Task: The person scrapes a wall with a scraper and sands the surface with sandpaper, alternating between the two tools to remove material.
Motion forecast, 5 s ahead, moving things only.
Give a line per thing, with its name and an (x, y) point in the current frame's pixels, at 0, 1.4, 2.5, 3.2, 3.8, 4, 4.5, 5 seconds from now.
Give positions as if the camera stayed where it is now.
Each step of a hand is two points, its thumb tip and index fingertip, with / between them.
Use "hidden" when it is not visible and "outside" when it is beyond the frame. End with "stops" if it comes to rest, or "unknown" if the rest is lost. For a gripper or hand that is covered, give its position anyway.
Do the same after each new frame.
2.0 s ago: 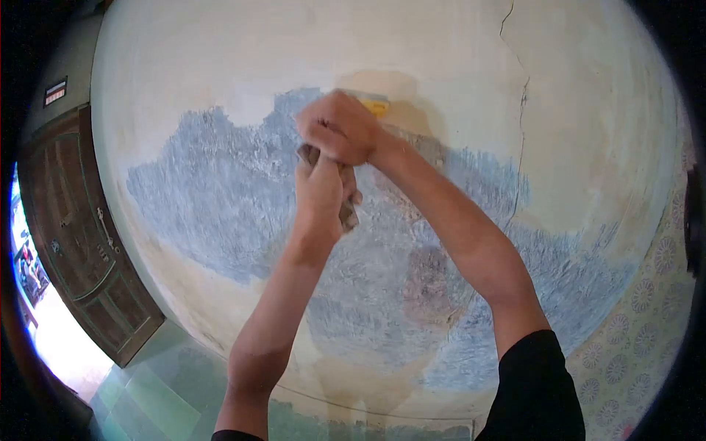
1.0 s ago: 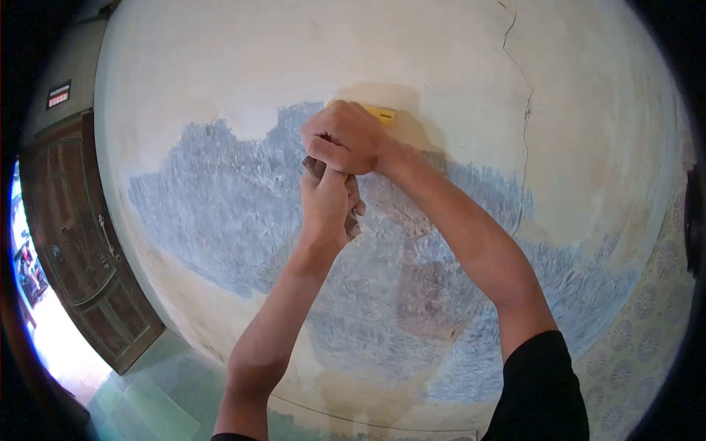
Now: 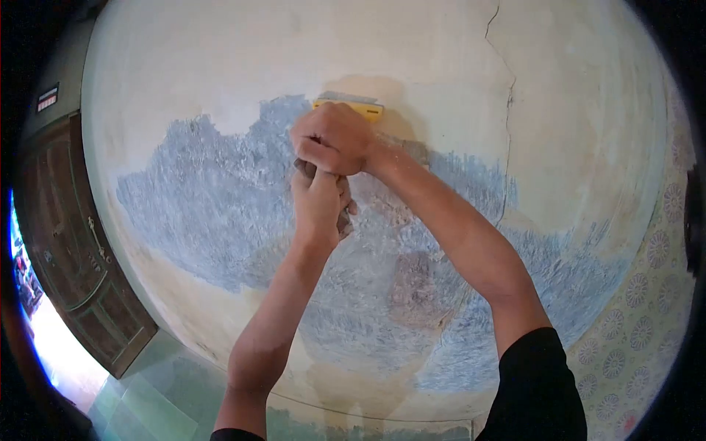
yellow wall scraper: (346, 119) (344, 115) (346, 117) (348, 107) (346, 113) (343, 105) (351, 101) (350, 104)
piece of sandpaper: (338, 209) (335, 200) (337, 202) (340, 195) (333, 197) (326, 187) (334, 185) (337, 188)
left hand: (330, 150)/(335, 167) (328, 137)/(331, 158) (331, 136)/(334, 157) (330, 131)/(333, 149) (325, 136)/(331, 155) (322, 128)/(325, 146) (329, 122)/(332, 143) (329, 126)/(330, 144)
right hand: (299, 150)/(315, 148) (298, 137)/(319, 135) (301, 138)/(318, 137) (301, 135)/(316, 135) (298, 119)/(315, 122) (293, 123)/(310, 125) (302, 115)/(320, 119) (300, 117)/(317, 119)

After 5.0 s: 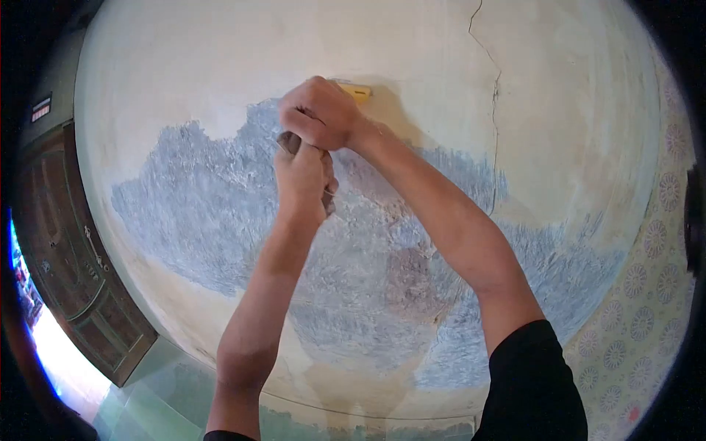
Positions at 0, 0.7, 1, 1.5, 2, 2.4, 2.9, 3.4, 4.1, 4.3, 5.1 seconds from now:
yellow wall scraper: (333, 104) (332, 108) (335, 110) (330, 101) (281, 427) outside outside outside outside outside (377, 420)
piece of sandpaper: (323, 189) (325, 191) (332, 193) (325, 178) outside outside outside outside outside outside (318, 128)
left hand: (313, 127)/(315, 145) (310, 134)/(315, 149) (315, 130)/(322, 147) (307, 122)/(316, 142) (276, 431)/(281, 436) outside outside outside outside outside (346, 140)/(344, 101)
right hand: (283, 119)/(301, 121) (285, 121)/(300, 121) (287, 119)/(309, 119) (283, 111)/(298, 108) outside/(411, 440) outside outside outside outside outside (381, 423)/(374, 426)

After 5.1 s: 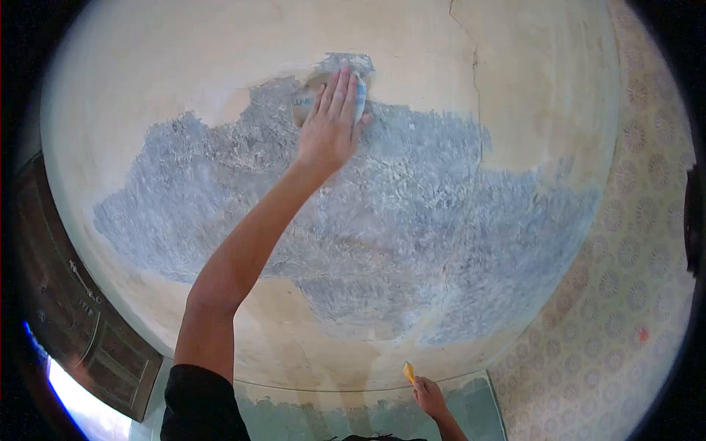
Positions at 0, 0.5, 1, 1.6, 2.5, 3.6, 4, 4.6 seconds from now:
yellow wall scraper: (411, 377) (412, 353) (419, 352) (415, 348) (428, 346) (414, 343) (406, 348) (367, 364)
piece of sandpaper: (329, 100) (326, 104) (323, 107) (337, 95) (332, 83) (313, 126) (371, 266) (322, 391)
right hand: (416, 379)/(409, 385) (421, 356)/(412, 361) (427, 355)/(418, 360) (422, 351)/(416, 358) (434, 347)/(425, 352) (418, 348)/(415, 350) (405, 357)/(402, 360) (369, 370)/(366, 364)

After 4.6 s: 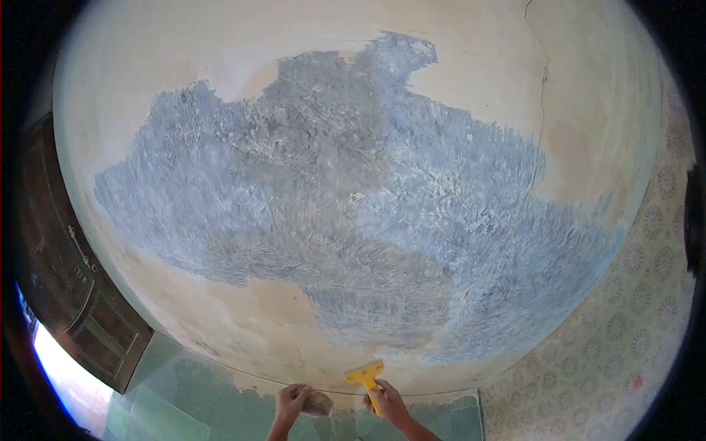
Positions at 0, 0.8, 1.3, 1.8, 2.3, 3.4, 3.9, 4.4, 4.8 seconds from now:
yellow wall scraper: (370, 384) (327, 327) (361, 148) (357, 116) (350, 96) (346, 91) (344, 87) (343, 86) (329, 106)
piece of sandpaper: (317, 404) (312, 412) (333, 274) (332, 237) (345, 212) (356, 212) (350, 209) (344, 207) (328, 238)
left hand: (308, 389)/(308, 391) (321, 362)/(334, 348) (346, 208)/(355, 188) (339, 150)/(350, 164) (341, 106)/(358, 126) (338, 110)/(352, 119) (333, 110)/(349, 118) (333, 107)/(346, 118) (322, 155)/(314, 159)
right hand: (371, 391)/(368, 383) (325, 340)/(328, 328) (305, 212)/(313, 193) (306, 159)/(333, 153) (297, 142)/(342, 121) (309, 131)/(340, 117) (307, 130)/(339, 116) (303, 124)/(333, 116) (315, 176)/(305, 146)

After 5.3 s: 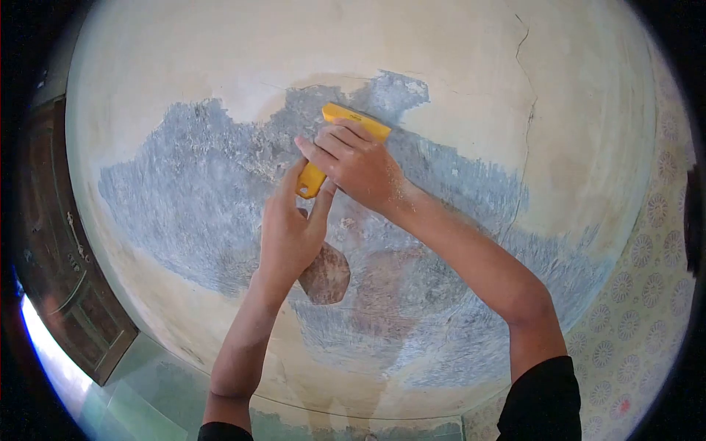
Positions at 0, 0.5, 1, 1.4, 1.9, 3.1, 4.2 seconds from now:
yellow wall scraper: (338, 144) (338, 143) (339, 131) (338, 127) stops
piece of sandpaper: (324, 272) (316, 265) (345, 256) (346, 249) (338, 249) (337, 249) (341, 243)
left hand: (328, 186)/(314, 173) (321, 154)/(342, 194) (323, 147)/(349, 174) (319, 148)/(343, 177) (329, 142)/(345, 173) (330, 140)/(347, 170) (328, 134)/(348, 163)
right hand: (325, 159)/(309, 143) (326, 167)/(314, 156) (306, 152)/(323, 148) (316, 151)/(324, 144) (317, 157)/(326, 146) (317, 153)/(327, 146) (318, 147)/(329, 139)

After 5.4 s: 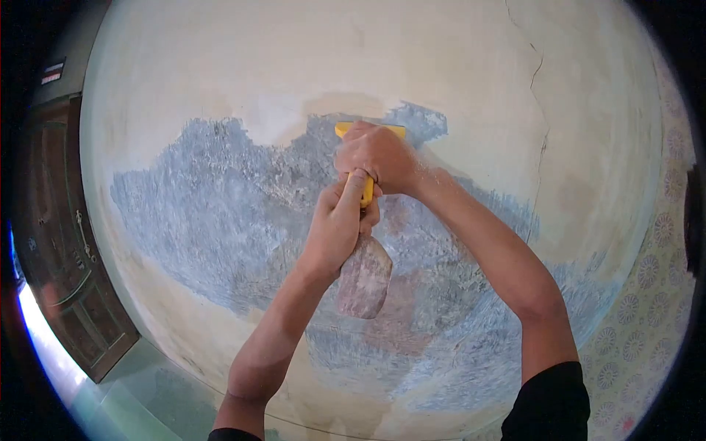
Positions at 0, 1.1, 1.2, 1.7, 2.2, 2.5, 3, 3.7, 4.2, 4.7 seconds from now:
yellow wall scraper: (368, 157) (370, 153) (370, 148) (372, 146) (371, 149) (370, 146) stops
piece of sandpaper: (364, 278) (366, 273) (369, 266) (372, 262) (367, 268) (369, 266) (376, 264) (376, 266) (378, 259) (382, 257)
left hand: (361, 166)/(377, 192) (363, 163)/(380, 193) (365, 159)/(382, 190) (364, 153)/(383, 182) (366, 162)/(383, 192) (362, 161)/(379, 189) (366, 155)/(384, 182) (371, 157)/(390, 185) (368, 147)/(385, 177) (370, 155)/(388, 179)
right hand: (346, 180)/(358, 168) (353, 177)/(361, 170) (354, 173)/(363, 166) (357, 170)/(362, 161) (350, 177)/(362, 166) (354, 173)/(361, 166) (353, 177)/(368, 156) (360, 179)/(369, 165) (358, 170)/(365, 156) (360, 172)/(368, 157)

